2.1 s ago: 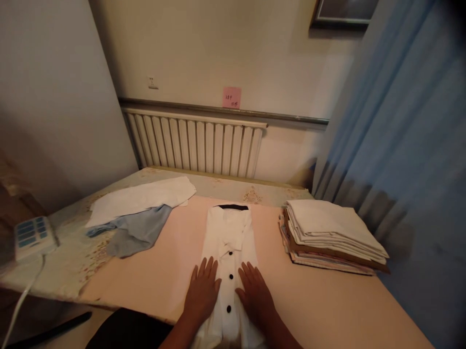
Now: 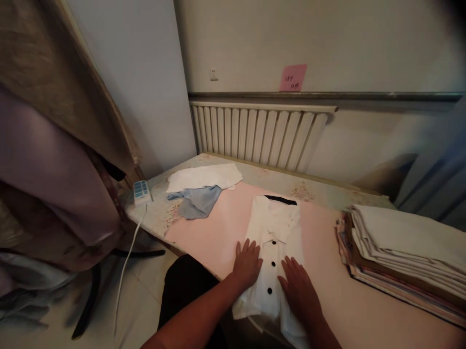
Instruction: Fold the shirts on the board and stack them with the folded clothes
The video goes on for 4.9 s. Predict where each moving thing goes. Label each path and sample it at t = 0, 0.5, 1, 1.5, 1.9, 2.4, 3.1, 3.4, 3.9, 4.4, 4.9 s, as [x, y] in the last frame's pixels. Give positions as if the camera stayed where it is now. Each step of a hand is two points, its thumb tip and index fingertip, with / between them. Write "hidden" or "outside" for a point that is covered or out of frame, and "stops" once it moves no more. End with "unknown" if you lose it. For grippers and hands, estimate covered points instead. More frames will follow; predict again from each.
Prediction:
left hand: [262, 259]/[261, 246] [267, 249]/[262, 234] [269, 250]/[265, 234] [268, 250]/[265, 235] [267, 256]/[265, 239] [266, 252]/[262, 236] [274, 239]/[267, 223] [273, 243]/[267, 227] [270, 261]/[265, 242] [269, 251]/[263, 234] [271, 250]/[266, 233]
right hand: [279, 278]/[281, 263] [279, 278]/[281, 263] [279, 278]/[281, 262] [279, 275]/[281, 261] [279, 276]/[280, 262] [280, 277]/[281, 262] [280, 277]/[281, 262] [280, 276]/[281, 261] [280, 276]/[281, 262] [280, 276]/[281, 262] [276, 259]/[278, 247]

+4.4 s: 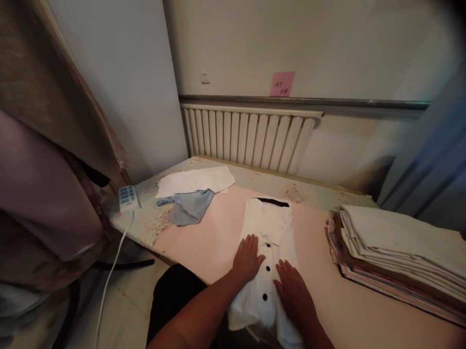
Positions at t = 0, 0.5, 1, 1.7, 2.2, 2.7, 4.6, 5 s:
white shirt with black buttons and collar: [267, 261] [267, 261] [267, 261] [267, 261] [268, 264] [267, 263] [268, 243] [268, 256]
left hand: [263, 256]/[257, 238] [266, 254]/[260, 237] [265, 256]/[260, 238] [233, 309]/[246, 277] [228, 292]/[246, 275] [232, 282]/[247, 272] [247, 240]/[244, 242] [237, 265]/[241, 250]
right hand: [275, 281]/[276, 266] [271, 264]/[272, 250] [271, 273]/[271, 257] outside/[313, 318] [314, 334]/[303, 298] [311, 328]/[293, 301] [294, 260]/[291, 257] [302, 283]/[296, 272]

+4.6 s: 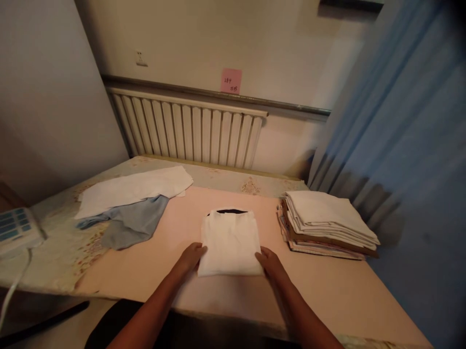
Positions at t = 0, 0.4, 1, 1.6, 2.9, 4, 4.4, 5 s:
white shirt with black buttons and collar: [231, 243] [232, 256] stops
left hand: [209, 247]/[206, 249] [201, 277]/[204, 259] [240, 271]/[240, 253] [235, 270]/[238, 252] [213, 238]/[214, 237] [240, 260]/[242, 248] stops
right hand: [255, 253]/[252, 251] [263, 272]/[258, 263] [266, 275]/[261, 266] [241, 263]/[235, 252] [245, 259]/[247, 247] [246, 260]/[247, 247] [248, 258]/[250, 246] [243, 255]/[238, 246]

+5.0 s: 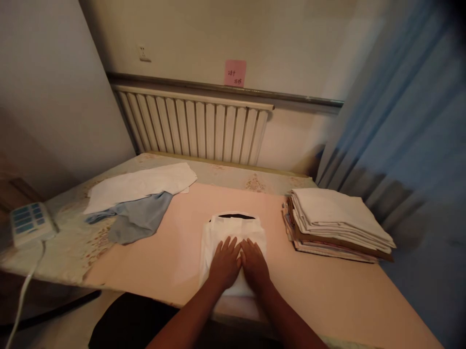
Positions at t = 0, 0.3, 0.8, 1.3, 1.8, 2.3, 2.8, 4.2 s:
left hand: [240, 256]/[243, 243] [238, 256]/[238, 242] [224, 253]/[224, 239] [222, 254]/[222, 240] [222, 253]/[222, 240] [231, 255]/[231, 242] [234, 265]/[234, 249] [200, 280]/[200, 276]
right hand: [245, 254]/[240, 244] [244, 254]/[242, 244] [244, 255]/[244, 245] [231, 263]/[230, 250] [239, 269]/[238, 255] [246, 270]/[245, 255] stops

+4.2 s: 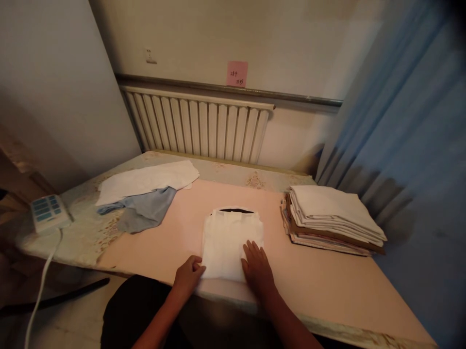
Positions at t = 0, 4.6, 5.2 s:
white shirt with black buttons and collar: [232, 246] [310, 173] [330, 195]
left hand: [201, 266]/[201, 263] [296, 166]/[291, 157] [317, 192]/[313, 188]
right hand: [246, 260]/[243, 247] [342, 174]/[334, 167] [360, 202]/[357, 196]

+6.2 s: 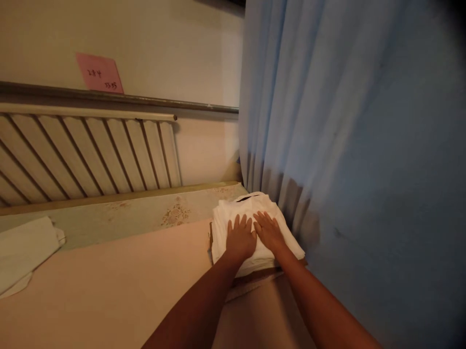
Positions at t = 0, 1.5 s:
left hand: [254, 230]/[251, 218] outside

